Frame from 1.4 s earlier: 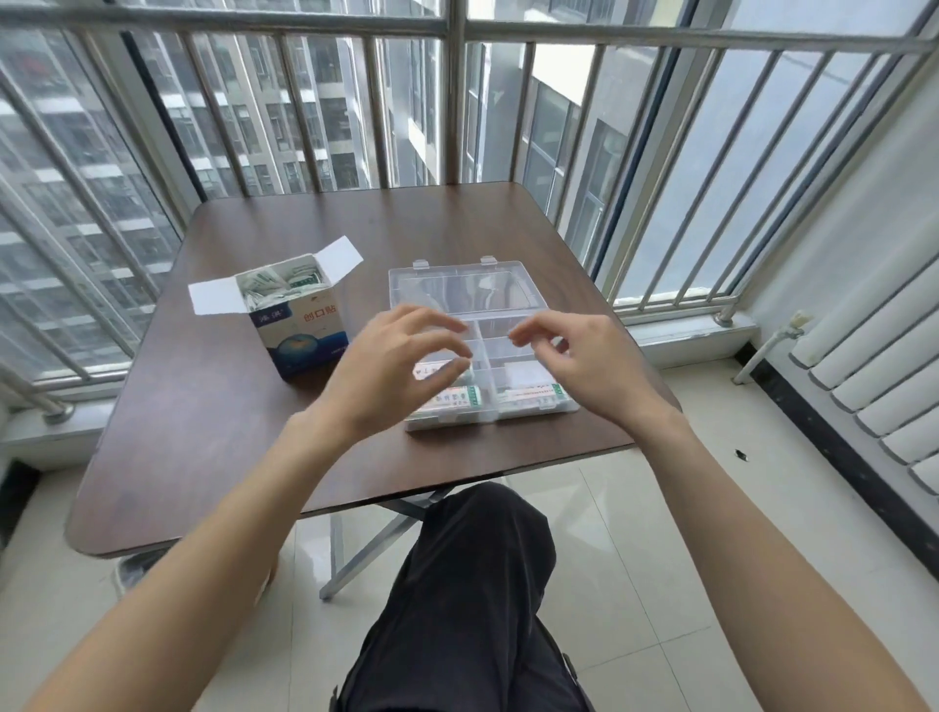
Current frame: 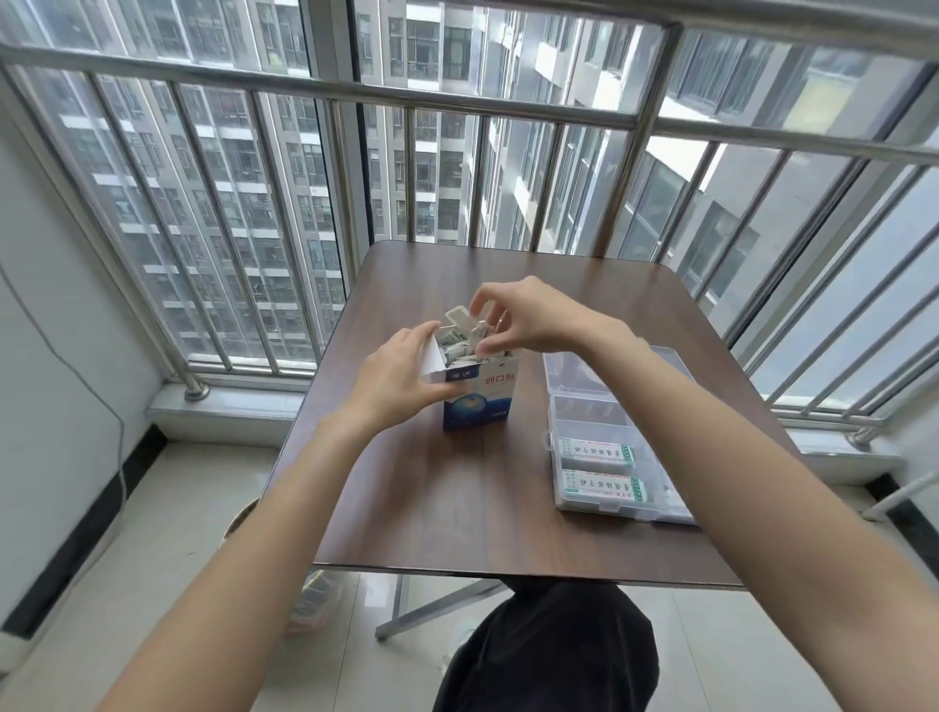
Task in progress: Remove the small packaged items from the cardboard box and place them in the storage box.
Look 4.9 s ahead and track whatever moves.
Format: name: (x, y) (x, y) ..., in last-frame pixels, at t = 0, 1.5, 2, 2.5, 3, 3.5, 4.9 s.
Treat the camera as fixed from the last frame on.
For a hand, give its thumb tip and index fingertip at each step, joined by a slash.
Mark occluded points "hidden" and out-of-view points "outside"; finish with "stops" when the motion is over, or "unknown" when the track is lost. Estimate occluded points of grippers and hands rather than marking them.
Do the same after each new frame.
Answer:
bunch of wrapped bandages: (467, 329) (583, 345) (629, 396) (632, 412) (642, 415) (674, 439) (694, 479)
single wrapped bandage: hidden (622, 402) (729, 442) (732, 475) (710, 501) (716, 504) hidden
left hand: (469, 383)/(437, 316) (588, 360)/(603, 355) (638, 410)/(652, 413) (643, 421)/(660, 429) (663, 427)/(664, 418) (686, 452)/(695, 448) (722, 478)/(699, 480)
right hand: (475, 351)/(474, 319) (630, 371)/(629, 333) (733, 423)/(734, 414) (726, 469)/(731, 456) (697, 486)/(690, 486) (742, 405)/(718, 416) (744, 468)/(730, 468)

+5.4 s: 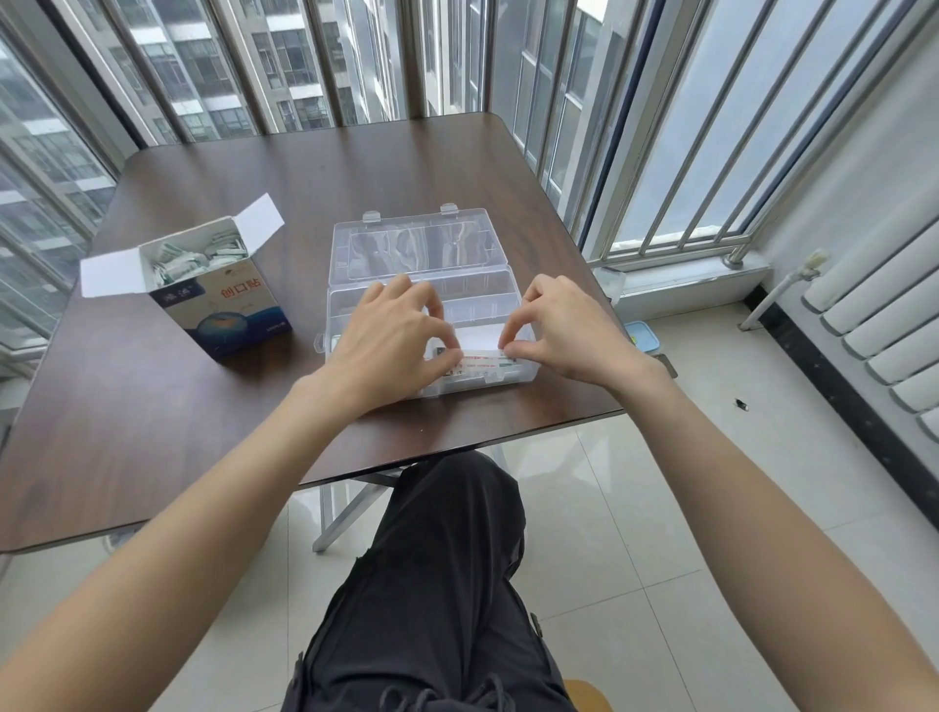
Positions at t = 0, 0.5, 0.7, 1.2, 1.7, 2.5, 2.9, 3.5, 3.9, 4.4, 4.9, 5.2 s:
bunch of wrapped bandages: hidden hidden hidden hidden hidden hidden hidden hidden (173, 271) (193, 210) (188, 214) (162, 175)
left hand: (465, 348)/(453, 349) (477, 355)/(453, 353) (478, 357)/(457, 351) (485, 360)/(473, 346) (246, 276)/(235, 236) (199, 312)/(149, 245) (202, 311)/(157, 243) (204, 311)/(157, 243) (200, 309)/(155, 241) (195, 305)/(147, 234) (185, 244)/(147, 181) (197, 218)/(149, 141)
right hand: (499, 342)/(496, 341) (510, 324)/(518, 336) (502, 338)/(515, 338) (488, 356)/(500, 344) (402, 257)/(393, 254) (174, 246)/(202, 244) (213, 226)/(175, 209) (197, 258)/(226, 233) (163, 263)/(162, 252) (193, 161)/(205, 172) (180, 180)/(181, 180) (167, 126)/(170, 135)

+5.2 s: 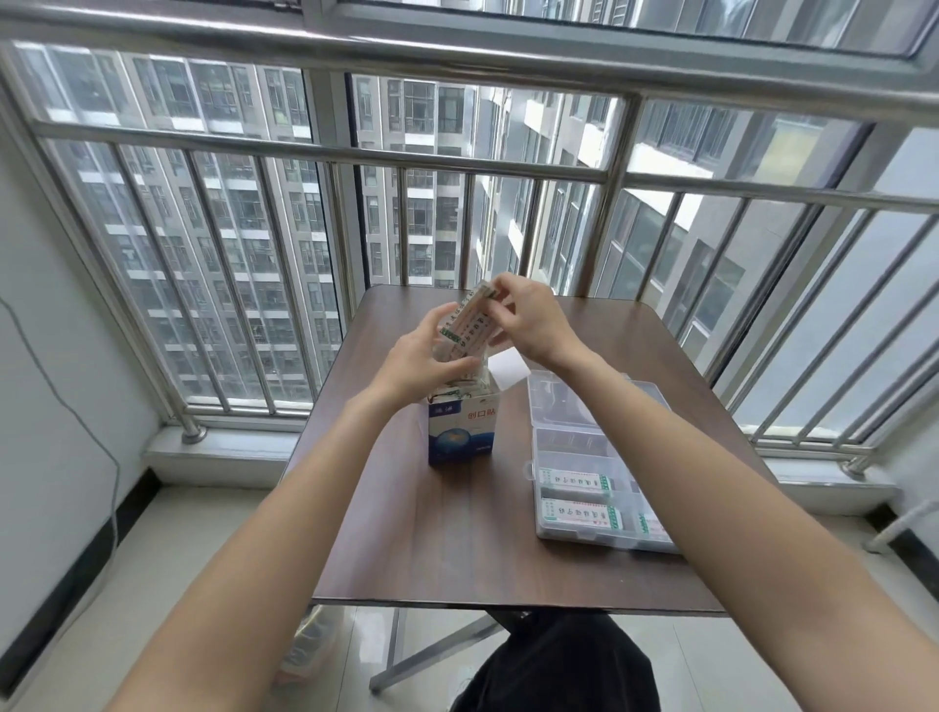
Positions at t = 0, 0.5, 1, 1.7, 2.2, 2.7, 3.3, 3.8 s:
bunch of wrapped bandages: (467, 326) (485, 291) (547, 303) (625, 389) (599, 408) (593, 421) (601, 427) (633, 433)
small bunch of wrapped bandages: hidden hidden hidden (663, 403) (689, 447) (679, 485) (654, 489) (669, 498)
left hand: (481, 359)/(460, 302) (482, 323)/(485, 301) (542, 327)/(551, 305) (630, 417)/(628, 394) (595, 418)/(604, 404) (594, 432)/(600, 416) (606, 442)/(609, 422) (639, 435)/(643, 428)
right hand: (485, 298)/(486, 303) (505, 272)/(501, 276) (571, 285)/(572, 289) (674, 406)/(674, 406) (707, 454)/(705, 440) (699, 479)/(687, 476) (669, 478)/(660, 482) (647, 436)/(671, 424)

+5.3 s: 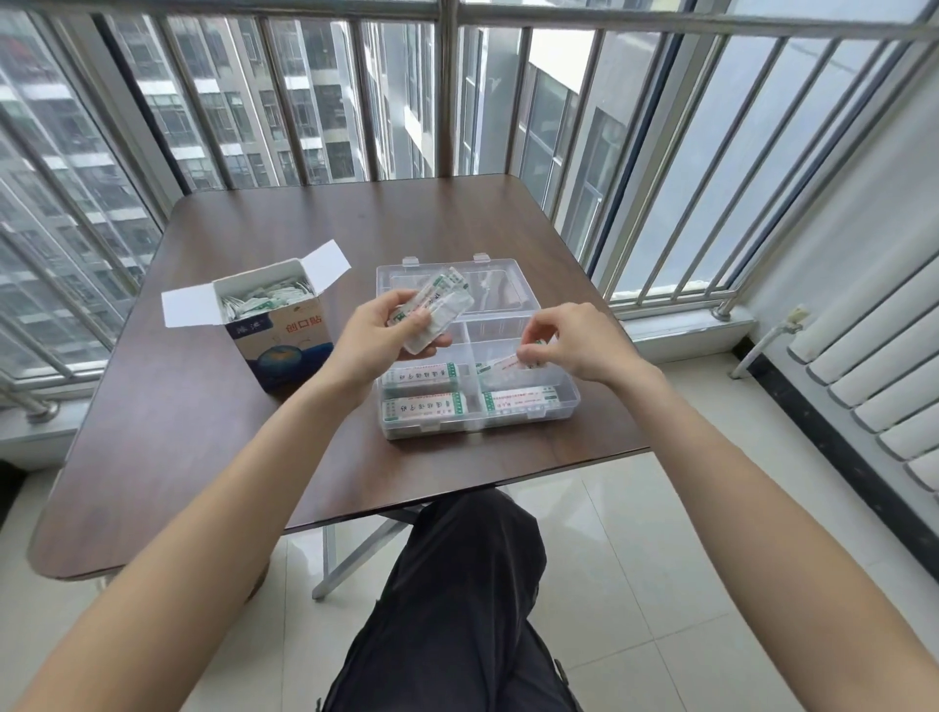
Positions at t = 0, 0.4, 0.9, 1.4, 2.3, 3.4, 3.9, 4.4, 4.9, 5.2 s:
bunch of wrapped bandages: (434, 305) (449, 316) (471, 310) (467, 299) (487, 304) (483, 307) (475, 291) (496, 317) (506, 355) (512, 362)
single wrapped bandage: hidden hidden hidden hidden hidden (523, 334) (527, 345) (512, 368) hidden hidden
left hand: (428, 312)/(432, 299) (446, 324)/(448, 303) (474, 314)/(478, 300) (482, 322)/(472, 290) (503, 336)/(496, 298) (491, 315)/(489, 302) (479, 296)/(481, 282) (497, 321)/(500, 309) (500, 355)/(500, 353) (501, 356)/(514, 363)
right hand: (518, 354)/(526, 354) (511, 351)/(520, 347) (509, 312)/(506, 321) (527, 352)/(534, 344) (519, 311)/(535, 303) (528, 322)/(530, 309) (530, 326)/(542, 323) (546, 342)/(536, 327) (535, 343)/(533, 344) (545, 328)/(549, 351)

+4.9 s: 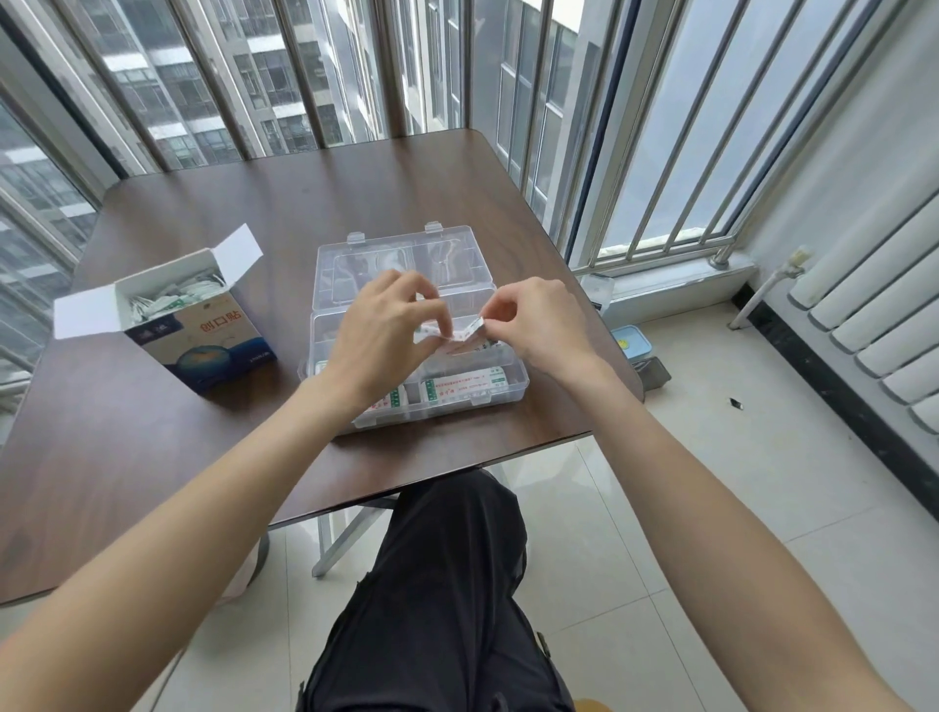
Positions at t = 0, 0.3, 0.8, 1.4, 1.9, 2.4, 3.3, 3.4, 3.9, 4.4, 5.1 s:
bunch of wrapped bandages: (461, 333) (468, 340) (466, 351) (476, 348) (468, 350) stops
bunch of wrapped bandages: hidden hidden hidden hidden hidden hidden hidden hidden hidden (154, 278) (147, 183)
left hand: (444, 337)/(442, 335) (444, 339)/(460, 344) (464, 350)/(454, 333) (472, 343)/(463, 332) (457, 345)/(445, 339) (453, 344)/(439, 341) (204, 343)/(142, 245) (202, 344)/(150, 261) (201, 338)/(160, 269) (199, 341)/(158, 266) (189, 331)/(128, 246)
right hand: (481, 321)/(480, 322) (490, 304)/(498, 329) (497, 288)/(494, 296) (480, 304)/(501, 335) (476, 319)/(491, 325) (487, 320)/(498, 326) (211, 265)/(202, 256) (191, 265)/(189, 264) (138, 266)/(158, 261) (180, 269)/(136, 258) (164, 157)/(135, 131)

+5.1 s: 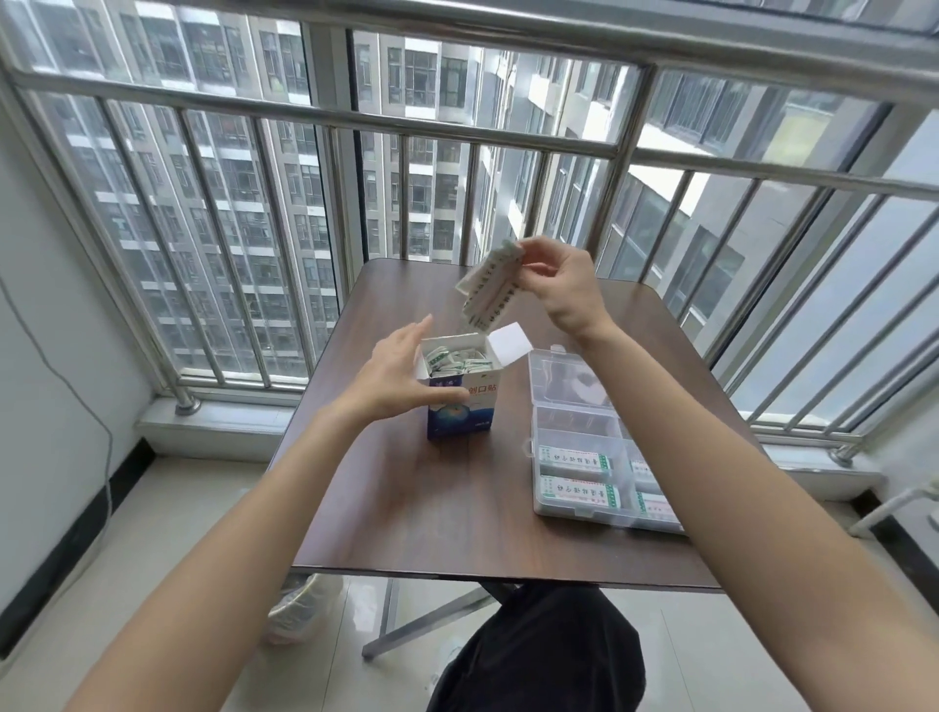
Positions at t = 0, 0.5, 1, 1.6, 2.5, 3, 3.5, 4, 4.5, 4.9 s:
bunch of wrapped bandages: (491, 285) (577, 359) (629, 423) (607, 395) (649, 413) (608, 389) (622, 393) (632, 409) (651, 409) (685, 438)
single wrapped bandage: hidden hidden hidden (657, 465) (678, 466) (678, 466) hidden hidden hidden hidden
single wrapped bandage: hidden hidden hidden hidden hidden (681, 445) (653, 464) (655, 475) (655, 475) hidden
left hand: (472, 391)/(432, 316) (585, 376)/(598, 368) (639, 431)/(635, 433) (612, 408)/(617, 409) (656, 415)/(662, 424) (615, 394)/(620, 401) (628, 401)/(621, 418) (639, 426)/(635, 433) (659, 411)/(665, 429) (684, 442)/(658, 444)
right hand: (512, 272)/(502, 253) (596, 343)/(594, 317) (647, 421)/(653, 395) (660, 454)/(673, 453) (671, 422)/(677, 410) (698, 443)/(702, 422) (660, 460)/(658, 454) (662, 449)/(658, 445) (688, 451)/(696, 444) (720, 429)/(706, 438)

